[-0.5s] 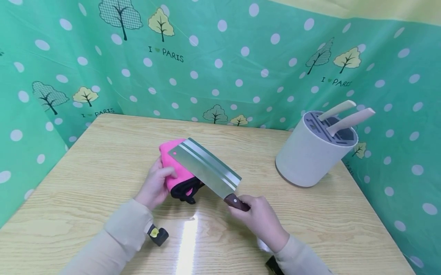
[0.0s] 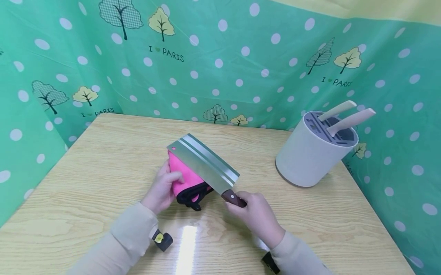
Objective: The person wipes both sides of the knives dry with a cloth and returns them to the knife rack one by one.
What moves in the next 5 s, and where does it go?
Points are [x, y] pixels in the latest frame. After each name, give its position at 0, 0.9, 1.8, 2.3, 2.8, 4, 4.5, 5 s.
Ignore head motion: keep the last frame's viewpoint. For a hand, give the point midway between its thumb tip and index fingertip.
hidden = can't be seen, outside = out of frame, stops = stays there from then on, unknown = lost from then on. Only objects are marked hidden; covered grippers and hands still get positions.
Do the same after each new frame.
steel cleaver with brown wooden handle: [207, 167] [207, 161] [211, 150] [215, 145] [218, 140] [214, 140] [219, 141] [224, 142]
pink cloth with black trim: [187, 178] [197, 184] [200, 173] [198, 162] [204, 154] [218, 166] [221, 174] [223, 186]
left hand: [181, 168] [188, 177] [190, 170] [186, 161] [192, 152] [212, 171] [217, 183] [219, 196]
right hand: [227, 207] [223, 200] [220, 185] [219, 176] [219, 169] [225, 170] unknown

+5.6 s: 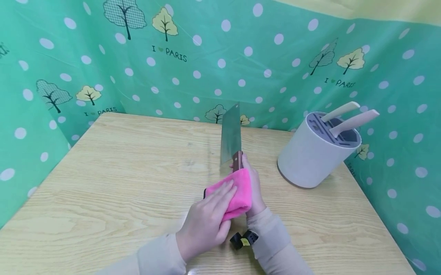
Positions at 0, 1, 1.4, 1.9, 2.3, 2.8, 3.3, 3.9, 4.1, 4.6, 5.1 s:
pink cloth with black trim: [234, 192] [236, 173] [234, 168] [236, 173] [240, 188] [239, 202] [233, 200] [208, 176] [203, 172] [196, 168] [197, 169]
left hand: [229, 203] [227, 180] [226, 172] [228, 179] [232, 193] [232, 206] [227, 202] [199, 173] [193, 167] [186, 167] [186, 167]
right hand: [234, 159] [233, 167] [232, 170] [235, 170] [230, 161] [230, 161] [232, 164] [232, 163] [232, 164] [234, 165] [229, 167]

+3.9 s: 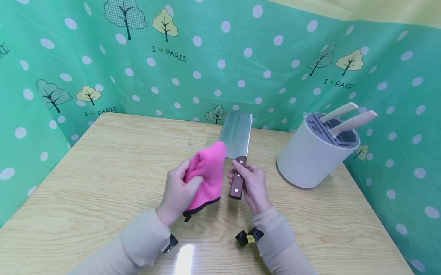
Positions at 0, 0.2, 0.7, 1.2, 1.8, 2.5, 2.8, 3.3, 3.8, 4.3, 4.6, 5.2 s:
steel cleaver with brown wooden handle: [237, 140] [234, 141] [232, 141] [230, 138] [232, 135] [228, 135] [227, 136] [226, 138] [232, 138] [241, 134] stops
pink cloth with black trim: [207, 176] [202, 172] [196, 168] [196, 169] [197, 170] [212, 179] [214, 179] [216, 179] [218, 185] [224, 195] [226, 202] [226, 201]
left hand: [199, 173] [193, 167] [185, 167] [186, 166] [187, 167] [208, 173] [213, 171] [214, 174] [216, 186] [220, 197] [219, 209] [219, 204]
right hand: [232, 163] [232, 164] [234, 166] [228, 167] [229, 163] [226, 163] [222, 163] [219, 161] [223, 161] [231, 157] stops

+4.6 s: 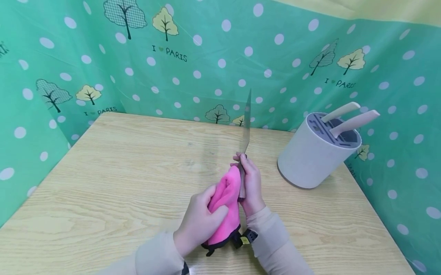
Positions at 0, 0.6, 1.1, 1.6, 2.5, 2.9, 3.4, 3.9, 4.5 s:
steel cleaver with brown wooden handle: [246, 133] [245, 133] [238, 134] [231, 139] [238, 139] [243, 139] [248, 135] [253, 131] [259, 126]
pink cloth with black trim: [227, 202] [227, 202] [221, 191] [216, 185] [219, 192] [222, 197] [223, 208] [223, 213] [214, 200]
left hand: [219, 209] [220, 204] [219, 192] [213, 179] [215, 188] [216, 196] [218, 206] [215, 212] [210, 189]
right hand: [236, 155] [235, 155] [228, 160] [221, 167] [228, 159] [235, 157] [240, 158] [250, 159] [260, 152]

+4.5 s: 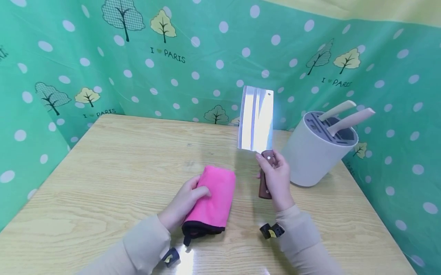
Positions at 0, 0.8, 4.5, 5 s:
steel cleaver with brown wooden handle: [257, 126] [274, 119] hidden [343, 117]
pink cloth with black trim: [214, 199] [190, 187] [175, 178] [176, 178]
left hand: [210, 188] [187, 168] [165, 164] [165, 165]
right hand: [259, 151] [291, 143] unknown

